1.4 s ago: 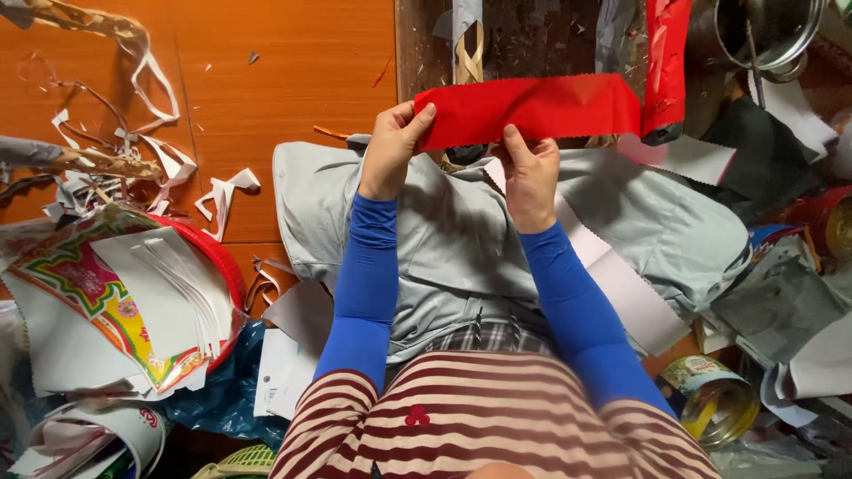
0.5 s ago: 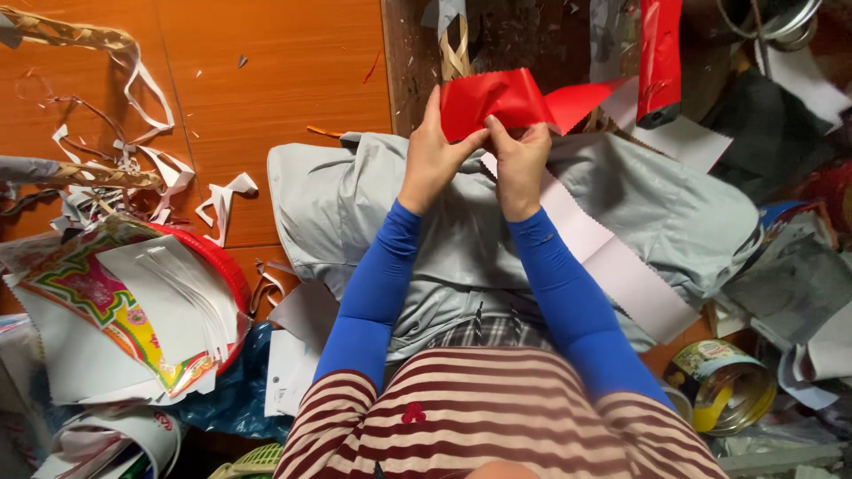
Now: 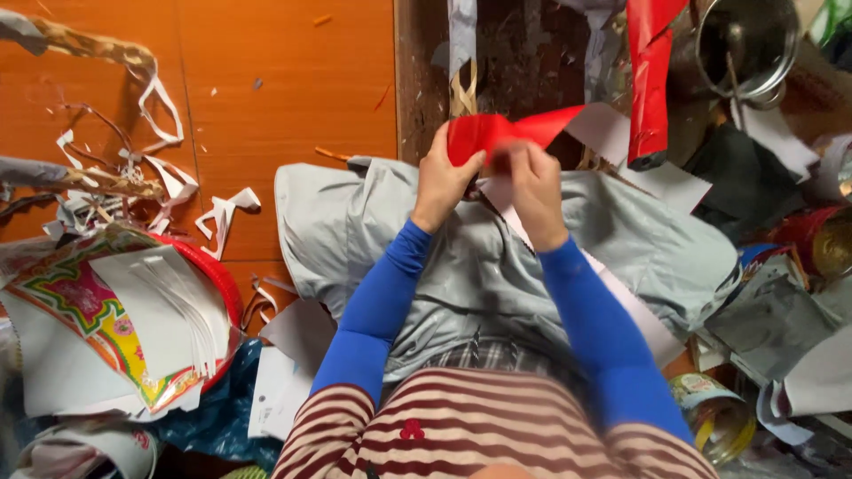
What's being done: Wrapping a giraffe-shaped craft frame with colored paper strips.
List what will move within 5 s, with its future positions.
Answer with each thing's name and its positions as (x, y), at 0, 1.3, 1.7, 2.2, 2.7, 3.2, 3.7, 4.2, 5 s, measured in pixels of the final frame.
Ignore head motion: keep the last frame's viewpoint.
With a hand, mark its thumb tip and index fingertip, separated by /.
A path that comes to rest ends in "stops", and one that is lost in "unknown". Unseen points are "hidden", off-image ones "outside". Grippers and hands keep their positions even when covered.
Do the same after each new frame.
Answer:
paper-covered bamboo giraffe frame: (559, 27) (562, 30) (560, 33) (552, 31) (541, 41) outside outside outside (571, 18)
red paper strip with white back: (506, 133) (437, 123) (424, 131) (441, 145) (529, 101) (527, 80) (507, 94) (414, 96) (496, 77)
left hand: (484, 152)/(458, 119) (421, 153)/(430, 170) (426, 143)/(430, 142) (416, 59)/(410, 29) (460, 122)/(441, 106) (458, 125)/(415, 77) (463, 112)/(431, 69) (419, 87)/(357, 55) (474, 114)/(437, 85)
right hand: (509, 145)/(491, 160) (466, 103)/(437, 106) (464, 101)/(437, 105) (434, 131)/(472, 88) (473, 116)/(464, 124) (478, 116)/(463, 131) (444, 74)/(432, 83) (449, 98)/(443, 101) (485, 105)/(476, 111)

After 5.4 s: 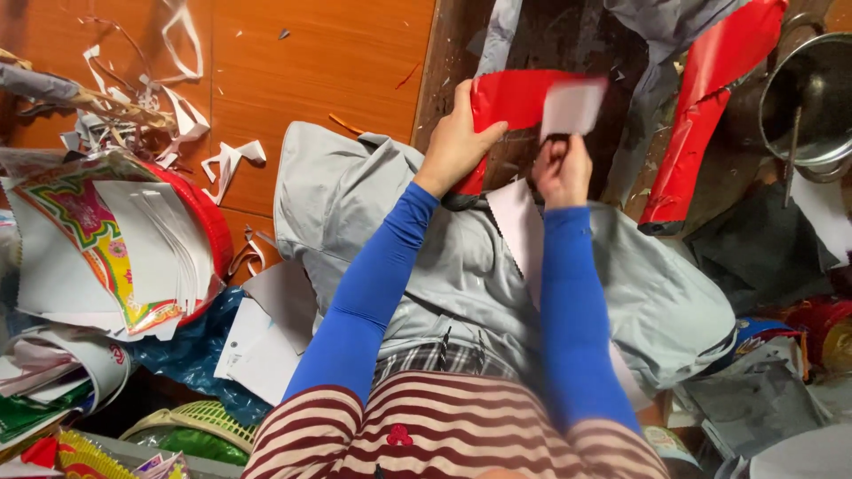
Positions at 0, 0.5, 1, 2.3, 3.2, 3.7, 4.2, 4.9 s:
paper-covered bamboo giraffe frame: (639, 33) (637, 29) (645, 29) (652, 29) (686, 19) outside outside outside
red paper strip with white back: (526, 101) (470, 106) (470, 80) (487, 95) (566, 25) (507, 78) (507, 65) (514, 82)
left hand: (501, 123)/(470, 77) (498, 129)/(466, 69) (479, 2)/outside (520, 109)/(490, 35) (528, 31)/outside (527, 48)/(513, 22) (563, 73)/outside outside
right hand: (572, 128)/(560, 135) (486, 67)/(473, 87) (490, 73)/(497, 59) (504, 39)/(494, 46) (549, 32)/(544, 27) (552, 37)/(528, 55) outside (806, 77)/(839, 32)

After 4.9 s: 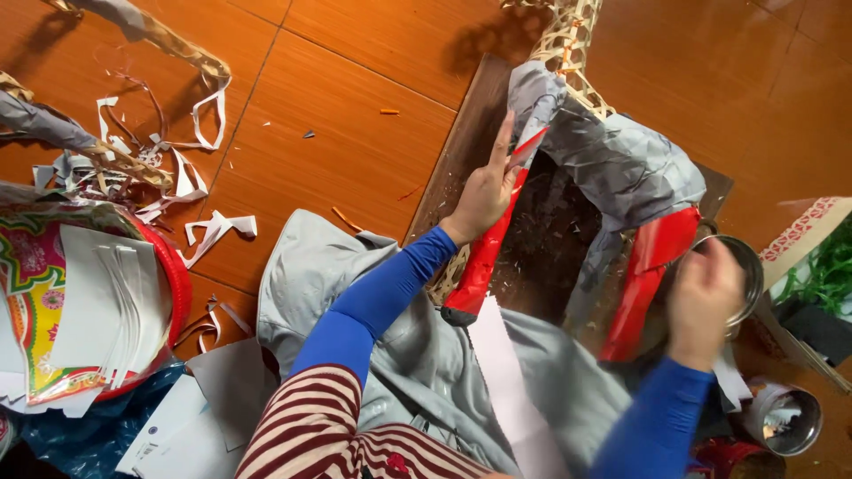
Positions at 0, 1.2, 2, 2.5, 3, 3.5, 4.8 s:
paper-covered bamboo giraffe frame: (606, 166) (626, 193) (626, 193) (626, 193) (626, 193) (611, 185) (614, 180)
red paper strip with white back: (499, 220) (480, 223) (481, 224) (496, 222) (486, 217) (473, 225) (504, 226)
thin wooden glue brush: hidden (545, 210) (650, 280) (709, 320) stops
left hand: (516, 168)/(500, 113) (494, 160)/(511, 139) (494, 180)/(508, 134) (514, 147)/(529, 131) (490, 157)/(492, 139) (504, 184)/(493, 156) (461, 207)/(458, 191)
right hand: (684, 260)/(699, 237) (559, 272)/(561, 249) (658, 283)/(661, 263) (540, 245)/(540, 249) (515, 190)/(509, 198) (529, 193)/(526, 190) (529, 242)/(488, 230)

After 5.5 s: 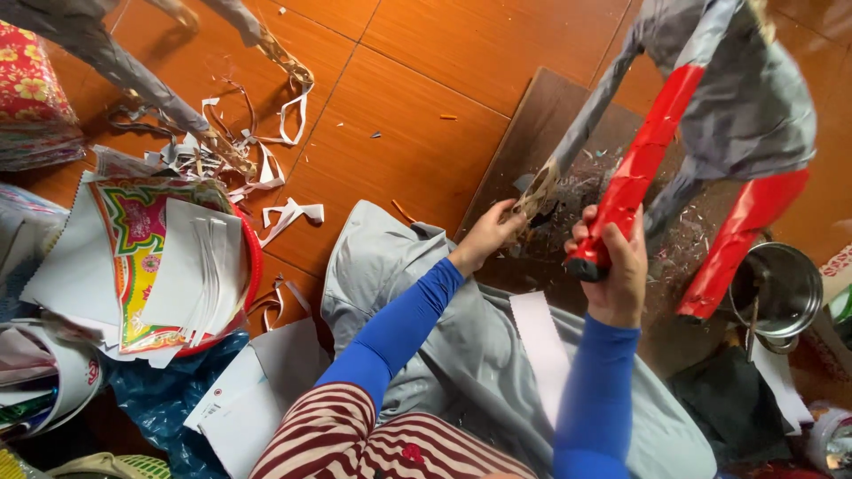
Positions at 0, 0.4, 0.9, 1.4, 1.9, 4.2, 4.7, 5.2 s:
paper-covered bamboo giraffe frame: (726, 106) (672, 39) (507, 34) (448, 238) stops
red paper strip with white back: (639, 166) (678, 189) (528, 146) (491, 197) stops
left hand: (523, 216)/(516, 201) (468, 225)/(523, 192) (528, 205)/(528, 167) (487, 179)/(496, 180) (491, 183)/(498, 181) (333, 309)/(326, 287) (411, 353)/(408, 303) (399, 350)/(406, 289)
right hand: (608, 228)/(621, 192) (636, 274)/(625, 217) (512, 277)/(507, 264) (505, 284)/(500, 274) (497, 294)/(488, 283) unknown

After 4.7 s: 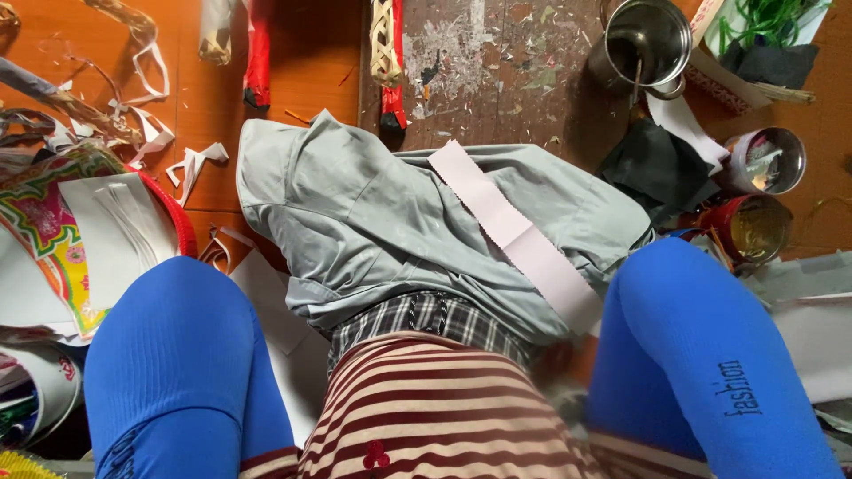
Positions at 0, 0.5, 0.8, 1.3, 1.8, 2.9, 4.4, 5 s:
paper-covered bamboo giraffe frame: (326, 33) (326, 33) (326, 33) (323, 11) outside (362, 85) stops
red paper strip with white back: (393, 87) (393, 87) (393, 87) (378, 81) (429, 89) (438, 92) stops
black paper square: (656, 169) (656, 169) (656, 169) (656, 169) (656, 169) (664, 193) (458, 208) (431, 193)
left hand: (311, 129)/(295, 95) (283, 105)/(273, 61) (341, 148)/(345, 143) (360, 67)/(365, 74) (354, 97)/(398, 114) (433, 257)/(432, 276) (422, 200)/(422, 210) (402, 183)/(424, 188)

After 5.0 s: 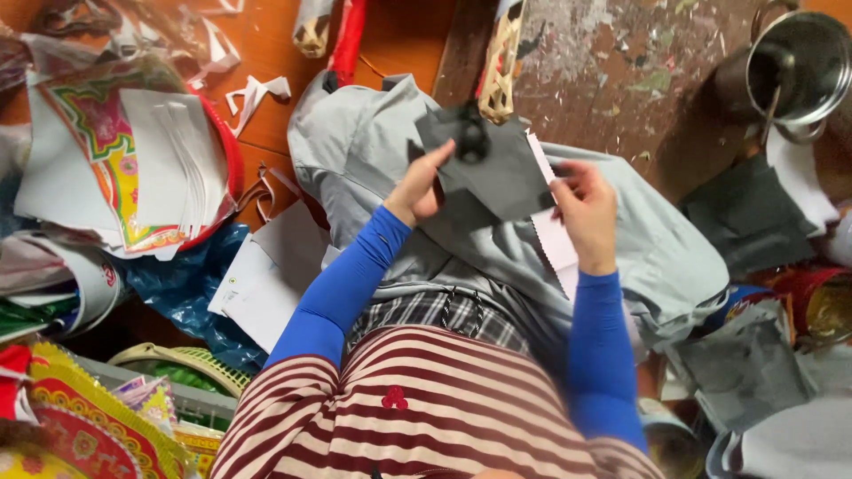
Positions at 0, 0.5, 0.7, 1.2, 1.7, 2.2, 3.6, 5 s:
paper-covered bamboo giraffe frame: (426, 27) (426, 27) (426, 27) (426, 27) (426, 27) (426, 27) outside outside
black paper square: (482, 166) (468, 106) (475, 108) (466, 106) (483, 116) (495, 129) (497, 86) (488, 98)
pale pink-backed serrated paper strip: (556, 239) (556, 239) (556, 239) (556, 239) (556, 239) (556, 239) (556, 239) (593, 230)
left hand: (453, 145)/(474, 155) (441, 100)/(489, 117) (469, 124)/(482, 113) (486, 118)/(484, 108) (495, 87)/(471, 64) (522, 104)/(487, 45) (521, 85)/(489, 38) (505, 100)/(486, 43)
right hand: (549, 188)/(556, 168) (506, 134)/(516, 121) (516, 105)/(528, 116) (514, 89)/(525, 95) (503, 89)/(513, 92) (506, 99)/(506, 111) (508, 101)/(516, 64) (643, 150)/(643, 150)

